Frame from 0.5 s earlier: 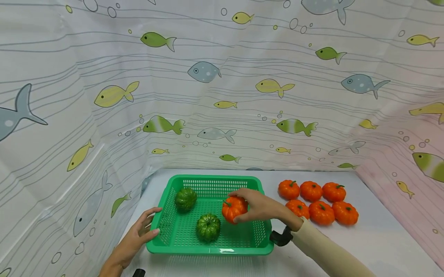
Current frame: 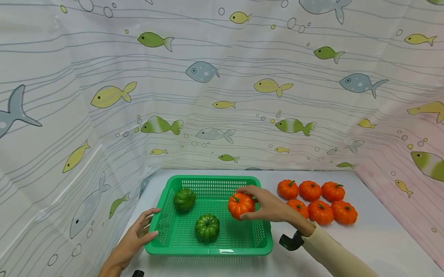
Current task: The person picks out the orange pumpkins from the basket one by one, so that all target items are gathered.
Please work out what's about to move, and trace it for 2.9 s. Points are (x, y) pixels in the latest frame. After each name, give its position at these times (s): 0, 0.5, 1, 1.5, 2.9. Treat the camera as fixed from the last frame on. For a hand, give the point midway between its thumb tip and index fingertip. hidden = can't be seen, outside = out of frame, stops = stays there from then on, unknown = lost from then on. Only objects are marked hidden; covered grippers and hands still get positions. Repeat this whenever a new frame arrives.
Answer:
orange pumpkin: (241, 206) (256, 206) (274, 207) (289, 214) (306, 236)
right hand: (234, 205) (251, 205) (271, 206) (285, 214) (303, 235)

